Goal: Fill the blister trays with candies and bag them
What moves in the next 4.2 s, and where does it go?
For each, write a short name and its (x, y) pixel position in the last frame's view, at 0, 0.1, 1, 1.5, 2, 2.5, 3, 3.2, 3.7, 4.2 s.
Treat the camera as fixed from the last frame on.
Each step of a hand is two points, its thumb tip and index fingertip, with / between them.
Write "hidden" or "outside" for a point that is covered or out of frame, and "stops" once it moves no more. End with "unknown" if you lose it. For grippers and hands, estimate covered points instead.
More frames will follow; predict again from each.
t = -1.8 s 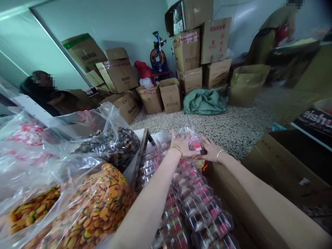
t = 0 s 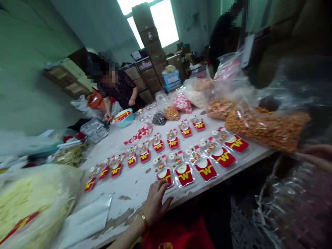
candy blister tray with red fries carton: (164, 173) (163, 174) (139, 192) (127, 208) (129, 210) (131, 209) (130, 207) (131, 206) (144, 194) (139, 198)
clear plastic bag: hidden hidden (82, 231) (90, 227) (92, 226) (96, 215) (96, 219) (94, 221) (123, 202) (125, 206)
left hand: (171, 197)/(172, 186) (165, 200)/(166, 191) (103, 216)/(103, 217) (113, 212)/(115, 214) (117, 207)/(120, 209) (118, 215)/(122, 206) (115, 224)/(115, 229) (119, 222)/(118, 227) (100, 219)/(101, 208) (132, 210)/(136, 194)

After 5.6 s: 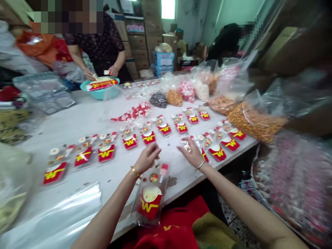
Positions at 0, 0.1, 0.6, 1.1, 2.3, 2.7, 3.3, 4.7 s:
candy blister tray with red fries carton: (152, 194) (155, 188) (184, 150) (229, 117) hidden hidden hidden hidden
candy blister tray with red fries carton: (191, 151) (191, 151) (191, 151) (153, 174) (131, 190) (134, 189) (122, 200) (114, 199)
candy blister tray with red fries carton: (214, 148) (214, 148) (214, 148) (169, 171) (166, 177) stops
candy blister tray with red fries carton: (227, 140) (227, 140) (227, 140) (188, 161) (187, 166) stops
candy blister tray with red fries carton: (235, 131) (235, 131) (230, 133) (203, 149) (203, 154) stops
clear plastic bag: (152, 190) (154, 185) (180, 149) (216, 120) hidden hidden hidden hidden
clear plastic bag: hidden hidden hidden hidden (57, 235) (64, 229) (61, 234) (61, 234)
left hand: (163, 149)/(159, 153) (158, 145)/(154, 149) (160, 122)/(155, 125) (199, 102)/(198, 105) (95, 211)/(92, 213) (103, 207)/(102, 211) (99, 208)/(101, 211) (106, 222)/(106, 228)
right hand: (180, 145)/(182, 139) (196, 134)/(200, 129) (229, 126)/(231, 129) (209, 143)/(204, 144) (127, 213)/(120, 203) (154, 191)/(125, 194) (129, 215)/(103, 201) (111, 221)/(101, 194)

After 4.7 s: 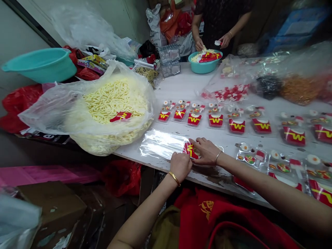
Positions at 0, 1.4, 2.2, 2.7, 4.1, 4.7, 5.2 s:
candy blister tray with red fries carton: (198, 150) (188, 165) outside hidden hidden hidden hidden
candy blister tray with red fries carton: (248, 166) (248, 166) (248, 166) (248, 167) (219, 162) (219, 158) (219, 161)
clear plastic bag: (169, 147) (188, 165) outside hidden hidden hidden hidden
clear plastic bag: hidden hidden hidden (173, 146) (175, 143) (178, 145) (202, 157)
left hand: (190, 160)/(188, 163) (214, 144)/(208, 144) (223, 131)/(220, 130) (190, 146)/(186, 146) (203, 159)/(206, 149) (202, 163)/(201, 166) (210, 166)/(211, 154)
right hand: (192, 162)/(189, 141) (209, 150)/(211, 152) outside (265, 179)/(257, 166) (213, 176)/(209, 150) (209, 164)/(211, 144) (221, 165)/(227, 145)

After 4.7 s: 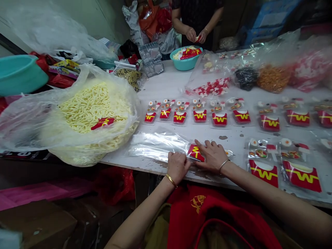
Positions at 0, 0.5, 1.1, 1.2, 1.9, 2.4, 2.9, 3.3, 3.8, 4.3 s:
candy blister tray with red fries carton: (205, 154) (205, 156) (197, 157) (193, 161) (214, 164) outside outside stops
candy blister tray with red fries carton: (262, 165) (262, 165) (262, 165) (262, 165) (262, 165) (262, 165) (259, 162) (230, 155) (226, 153) (224, 153)
clear plastic bag: (163, 147) (188, 155) (192, 159) (189, 163) (219, 164) outside hidden hidden hidden hidden
left hand: (188, 161)/(188, 164) (195, 163)/(196, 151) (209, 150)/(207, 149) (213, 147)/(210, 147) (223, 122)/(219, 125) (231, 142)/(229, 142) (183, 142)/(183, 143) (188, 154)/(183, 149) (185, 150)/(184, 152) (189, 151)/(187, 153)
right hand: (195, 161)/(196, 141) (206, 161)/(210, 140) (214, 153)/(217, 143) (210, 154)/(211, 143) (230, 140)/(229, 135) outside (265, 175)/(244, 159) (232, 172)/(218, 147) (227, 173)/(213, 155) (220, 168)/(211, 152)

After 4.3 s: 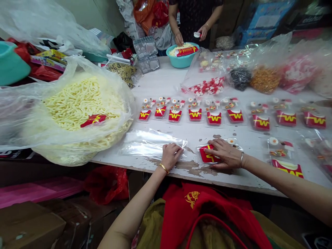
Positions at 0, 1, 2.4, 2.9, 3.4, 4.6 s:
candy blister tray with red fries carton: (217, 152) (201, 157) (201, 158) (201, 157) (201, 156) (200, 153)
left hand: (183, 150)/(181, 152) (183, 150)/(183, 152) (183, 150)/(183, 152) (184, 152)/(183, 153) (188, 157)/(190, 146) (188, 161)/(187, 163)
right hand: (213, 167)/(204, 151) (196, 173)/(190, 155) (196, 176)/(189, 155) (195, 171)/(191, 152) (192, 171)/(189, 147) (191, 161)/(189, 142)

